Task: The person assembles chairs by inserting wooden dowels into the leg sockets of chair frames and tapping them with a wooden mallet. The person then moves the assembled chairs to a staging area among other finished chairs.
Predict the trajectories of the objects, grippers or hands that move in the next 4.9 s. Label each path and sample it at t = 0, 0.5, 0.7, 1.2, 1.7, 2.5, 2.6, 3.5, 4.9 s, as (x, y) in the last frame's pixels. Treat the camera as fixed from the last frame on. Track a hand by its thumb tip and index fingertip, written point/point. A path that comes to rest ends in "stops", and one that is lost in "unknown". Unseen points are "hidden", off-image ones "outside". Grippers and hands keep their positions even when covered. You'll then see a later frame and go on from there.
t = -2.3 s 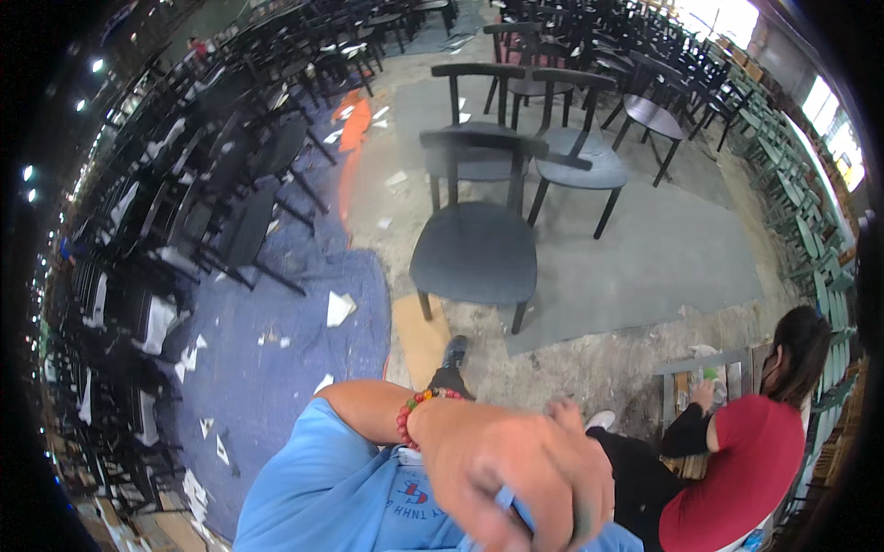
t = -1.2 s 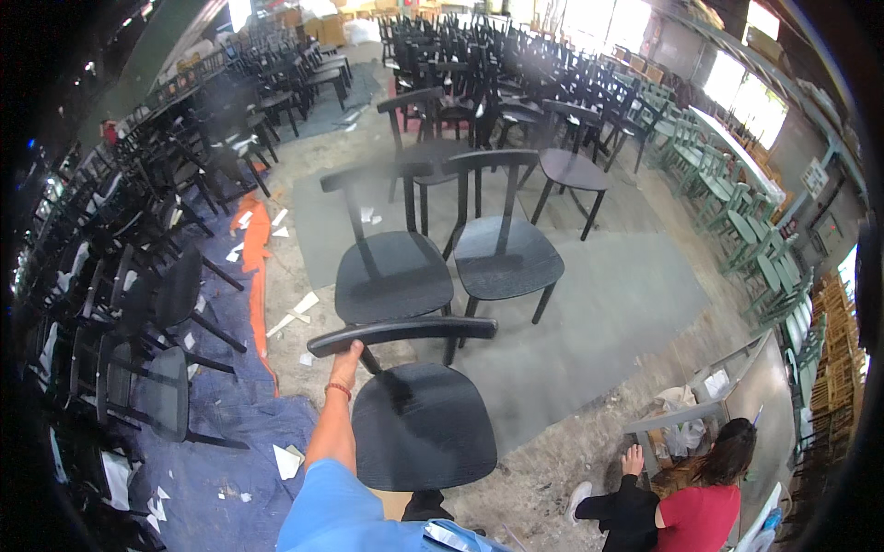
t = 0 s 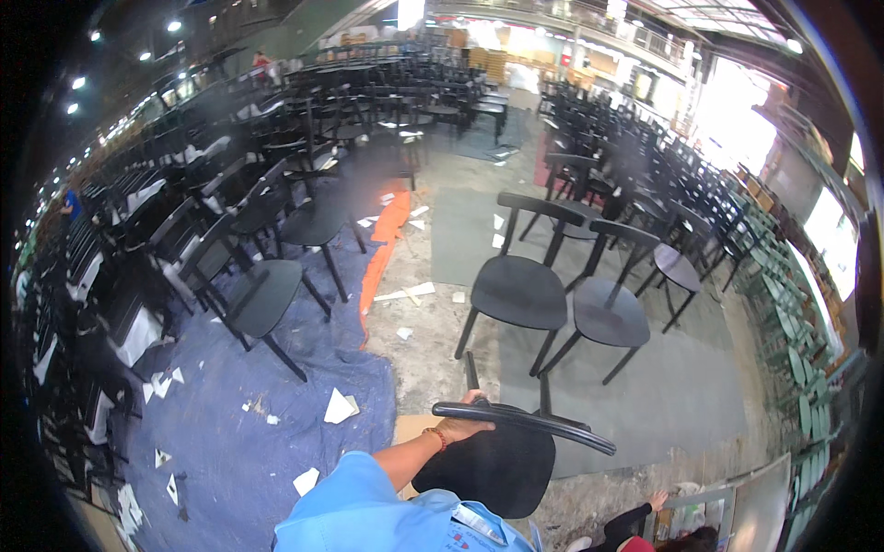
right hand: (527, 546)/(525, 546) outside outside outside outside outside outside (520, 546)/(517, 547) (657, 502)/(664, 500)

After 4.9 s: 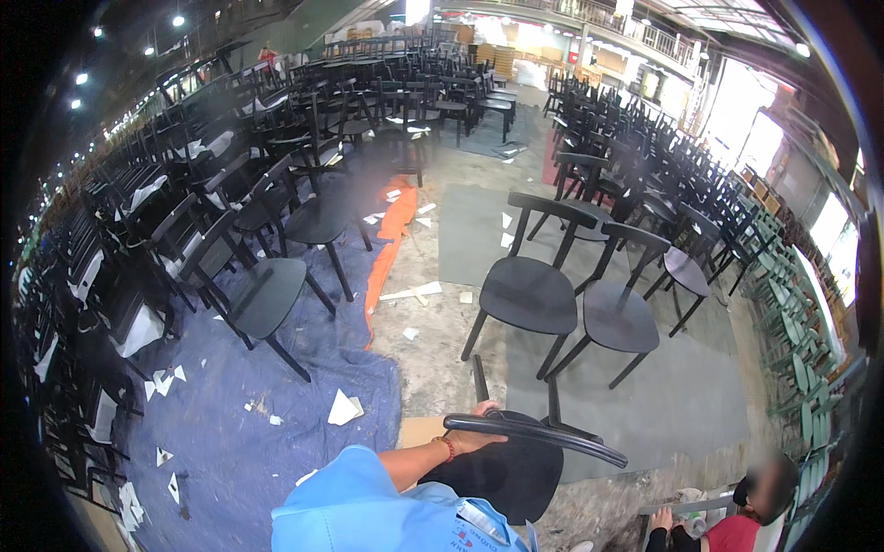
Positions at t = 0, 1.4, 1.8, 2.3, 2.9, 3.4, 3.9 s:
black wooden chair: (507, 461) (507, 463) (511, 463) (526, 473) (546, 481) (550, 472) (553, 465)
left hand: (504, 439)/(498, 408) (501, 443)/(501, 411) (497, 444)/(500, 416) (490, 436)/(500, 414) (533, 438)/(531, 412) (547, 426)/(546, 404) (567, 448)/(567, 421)
right hand: (661, 512)/(668, 510) (630, 478)/(633, 481) (548, 544)/(549, 546) outside outside outside outside

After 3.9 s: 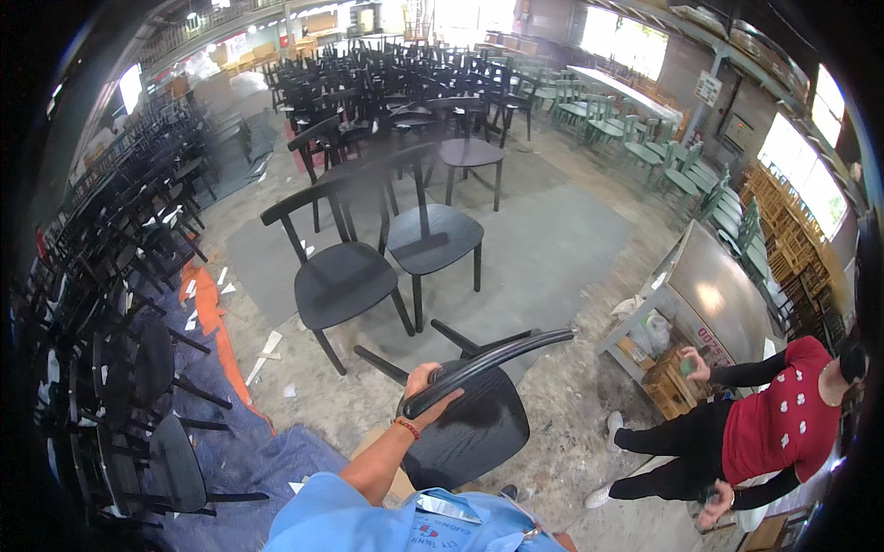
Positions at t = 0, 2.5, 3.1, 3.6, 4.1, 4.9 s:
black wooden chair: (464, 414) (800, 298) (793, 280) (792, 273) (791, 270) (785, 260)
right hand: (538, 543)/(537, 546) (777, 319)/(774, 309) (794, 299)/(791, 290) (800, 284)/(796, 278) (804, 310)/(802, 310) (812, 296)/(806, 298)

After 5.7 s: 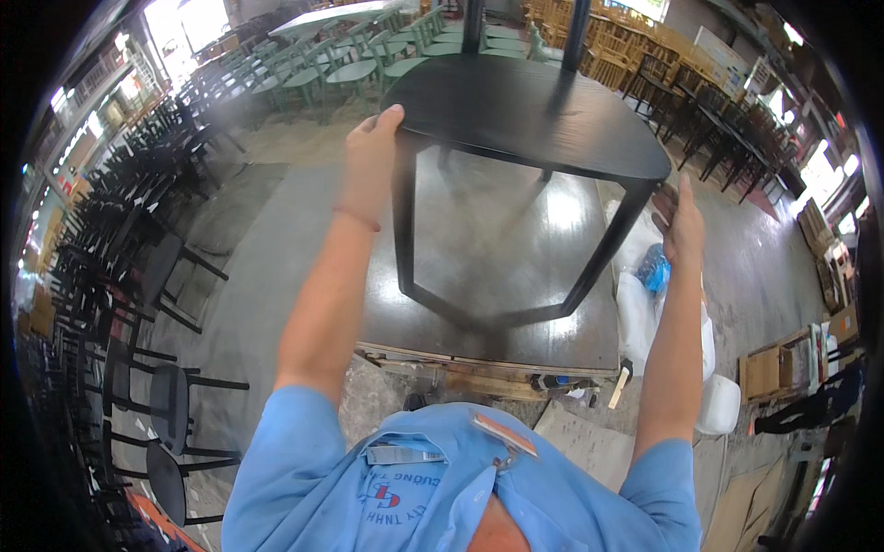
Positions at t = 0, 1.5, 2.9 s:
black wooden chair: (525, 124) (597, 296) (761, 467)
left hand: (401, 111)/(406, 117) (400, 354)/(405, 301) unknown

